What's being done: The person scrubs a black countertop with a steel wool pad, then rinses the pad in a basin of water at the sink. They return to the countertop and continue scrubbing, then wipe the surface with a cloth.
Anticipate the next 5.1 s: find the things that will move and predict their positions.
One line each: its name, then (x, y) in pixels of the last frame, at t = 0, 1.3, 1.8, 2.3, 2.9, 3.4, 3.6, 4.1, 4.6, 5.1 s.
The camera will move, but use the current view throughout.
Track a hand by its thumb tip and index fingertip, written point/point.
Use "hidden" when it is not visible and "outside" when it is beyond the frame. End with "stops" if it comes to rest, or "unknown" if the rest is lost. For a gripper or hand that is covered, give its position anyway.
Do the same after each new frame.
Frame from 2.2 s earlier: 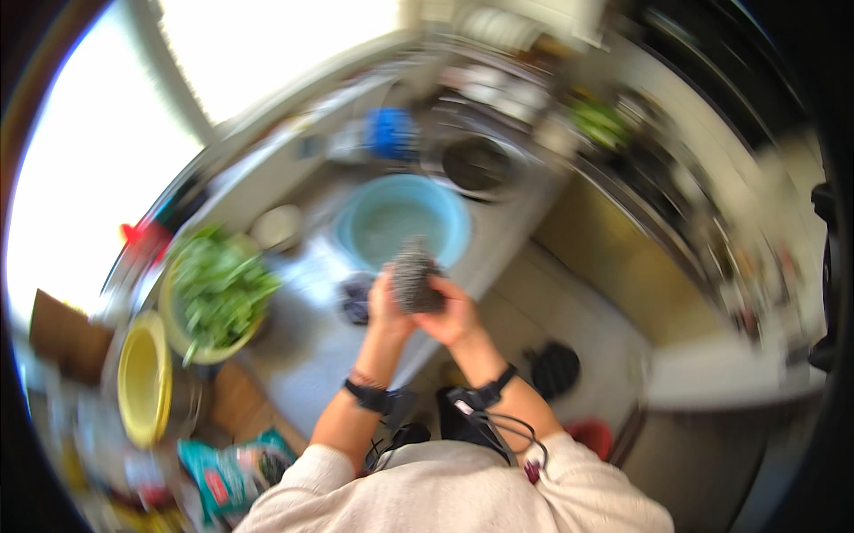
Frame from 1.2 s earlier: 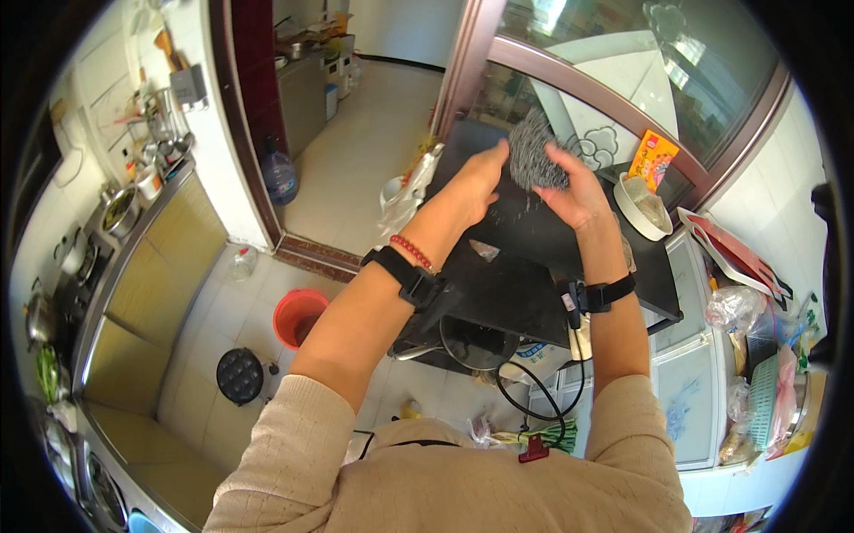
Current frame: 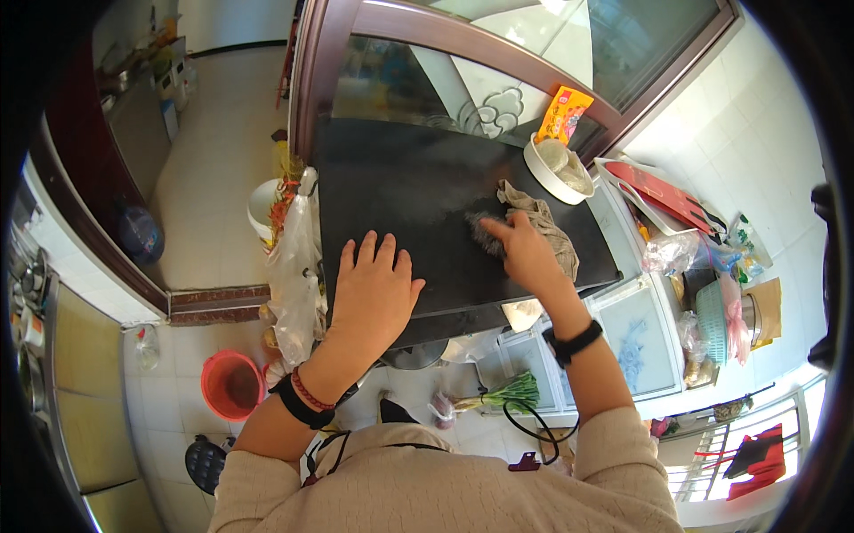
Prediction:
steel wool pad: (490, 232) (462, 215) (420, 265) (504, 278) (391, 210) (417, 202) (397, 168) (411, 189) (387, 152) (444, 176)
left hand: (414, 280)/(401, 253) (464, 220)/(459, 185) (395, 277)/(415, 232) (500, 295)/(512, 252) (383, 229)/(388, 193) (400, 203)/(413, 180) (386, 175)/(393, 153) (397, 197)/(409, 170) (381, 158)/(397, 139) (433, 179)/(454, 160)
right hand: (509, 248)/(486, 224) (525, 264)/(538, 227) (524, 264)/(535, 229) (522, 261)/(535, 227) (523, 264)/(535, 229) (523, 269)/(535, 233) (522, 269)/(534, 233) (523, 271)/(533, 234) stops

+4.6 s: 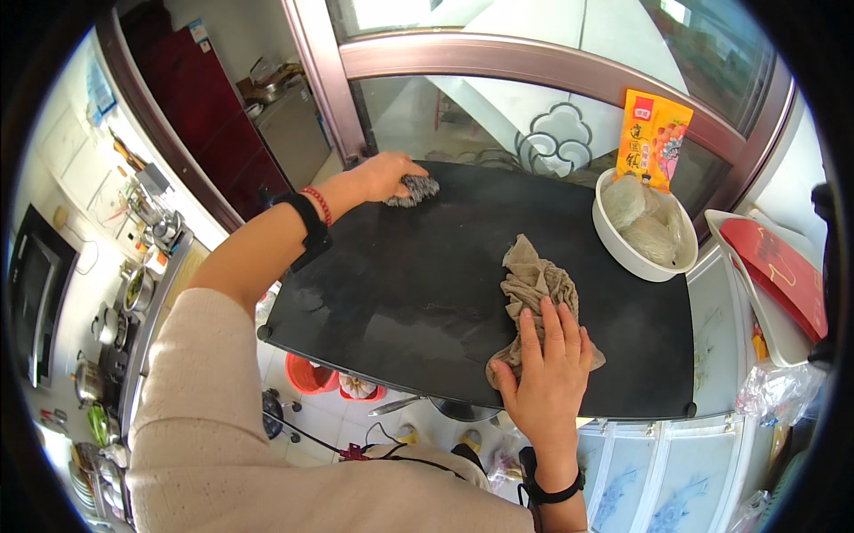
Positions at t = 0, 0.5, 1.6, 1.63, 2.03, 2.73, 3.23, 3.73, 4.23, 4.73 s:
steel wool pad: (412, 191) (474, 221) (479, 186) (479, 187) (464, 206) (480, 188) (413, 199) (521, 213) (492, 210) (499, 213)
left hand: (403, 197)/(427, 176) (458, 223)/(489, 200) (464, 188)/(491, 168) (461, 192)/(489, 172) (449, 203)/(479, 190) (462, 185)/(486, 174) (397, 201)/(408, 190) (500, 212)/(509, 200) (469, 204)/(473, 198) (473, 210)/(479, 198)

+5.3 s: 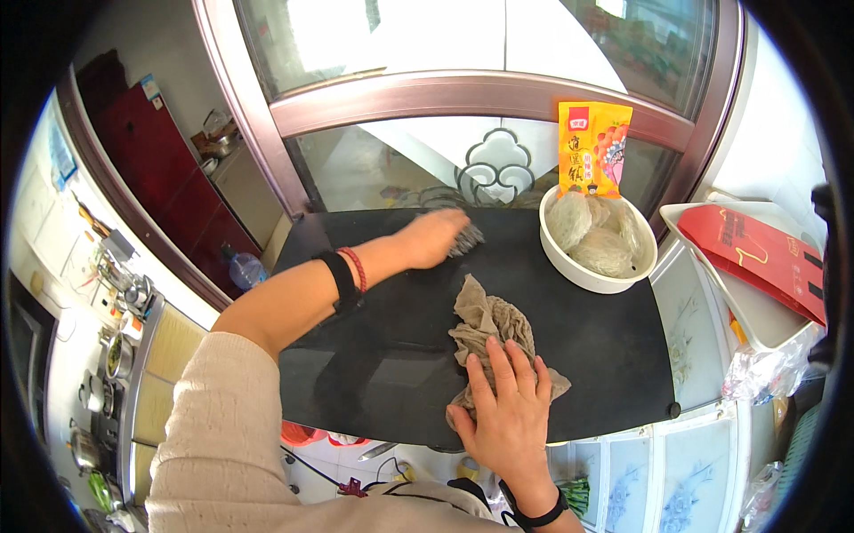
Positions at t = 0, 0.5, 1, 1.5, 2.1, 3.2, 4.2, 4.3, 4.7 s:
steel wool pad: (463, 239) (444, 223) (443, 219) (402, 227) (380, 223) (337, 216) (318, 227) (322, 259) (305, 389)
left hand: (443, 238)/(459, 215) (429, 235)/(436, 224) (428, 230)/(431, 221) (392, 233)/(397, 222) (365, 228)/(366, 225) (323, 222)/(323, 219) (308, 240)/(313, 223) (308, 269)/(317, 248) (292, 392)/(312, 361)
right hand: (458, 409)/(476, 363) (459, 409)/(475, 362) (458, 408)/(476, 360) (460, 407)/(479, 362) (469, 408)/(487, 364) (468, 402)/(485, 358) stops

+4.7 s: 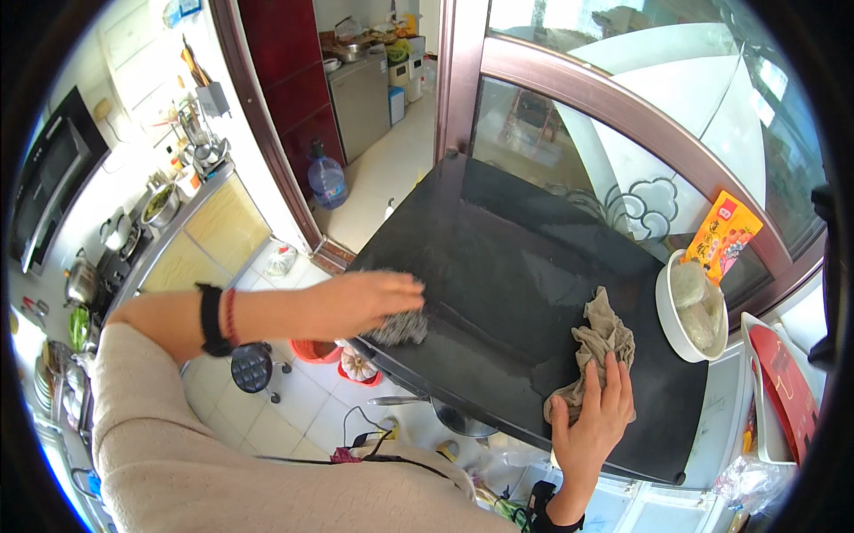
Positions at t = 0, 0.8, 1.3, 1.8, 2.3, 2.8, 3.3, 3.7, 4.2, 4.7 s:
steel wool pad: (399, 324) (409, 336) (420, 216) (368, 296) (427, 198) (364, 298) (434, 194) (372, 282) (484, 367) (458, 338)
left hand: (381, 321)/(422, 299) (389, 334)/(431, 311) (404, 226)/(426, 204) (348, 297)/(382, 270) (413, 206)/(437, 186) (342, 296)/(384, 280) (421, 198)/(443, 186) (359, 288)/(379, 262) (473, 378)/(491, 348) (441, 351)/(450, 328)

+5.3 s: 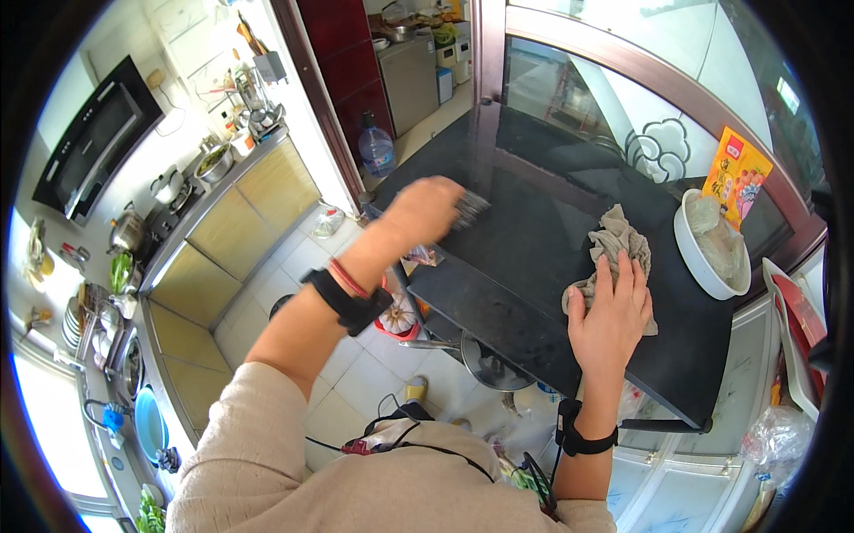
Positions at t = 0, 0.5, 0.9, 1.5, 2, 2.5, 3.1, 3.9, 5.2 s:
steel wool pad: (463, 208) (434, 211) (391, 192) (374, 164) (383, 168) (557, 289) (677, 372) (650, 334) (476, 167)
gray-brown cloth: (615, 257) (615, 257) (615, 257) (615, 257) (615, 257) (626, 265) (717, 331) (706, 345) (691, 325)
left hand: (454, 217)/(462, 198) (422, 218)/(436, 193) (383, 200)/(380, 175) (373, 161)/(365, 162) (381, 170)/(370, 157) (544, 290)/(560, 260) (664, 363)/(674, 339) (632, 329)/(647, 298) (477, 171)/(476, 158)

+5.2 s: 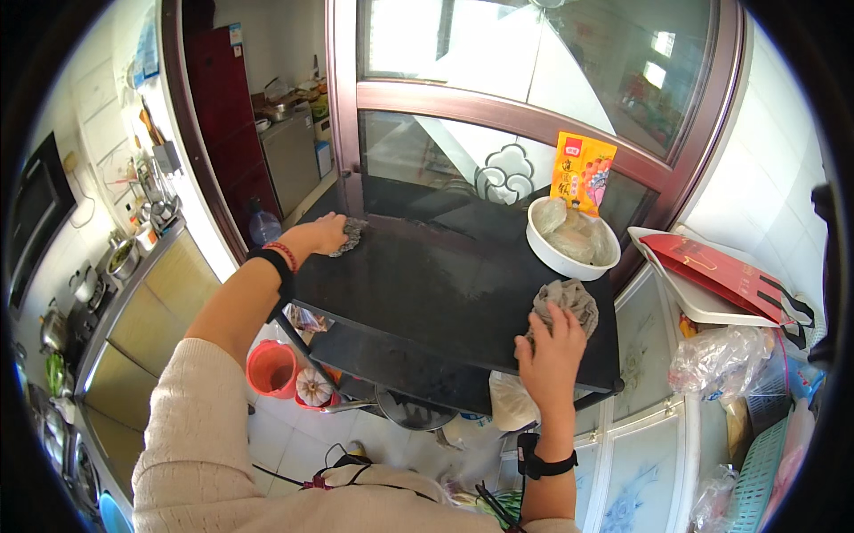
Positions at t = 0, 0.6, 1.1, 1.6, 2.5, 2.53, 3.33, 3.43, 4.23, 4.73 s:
steel wool pad: (347, 236) (495, 228) (403, 190) (390, 211) (380, 203) (377, 203) (422, 239) (399, 258) (449, 204) (394, 258)
gray-brown cloth: (563, 310) (535, 305) stops
left hand: (348, 240)/(346, 228) (491, 235)/(493, 216) (407, 194)/(400, 188) (389, 214)/(387, 202) (388, 215)/(380, 207) (382, 215)/(376, 206) (411, 241)/(426, 222) (391, 257)/(413, 238) (441, 206)/(453, 193) (397, 257)/(414, 241)
right hand: (522, 341)/(535, 315) (503, 342)/(510, 318) stops

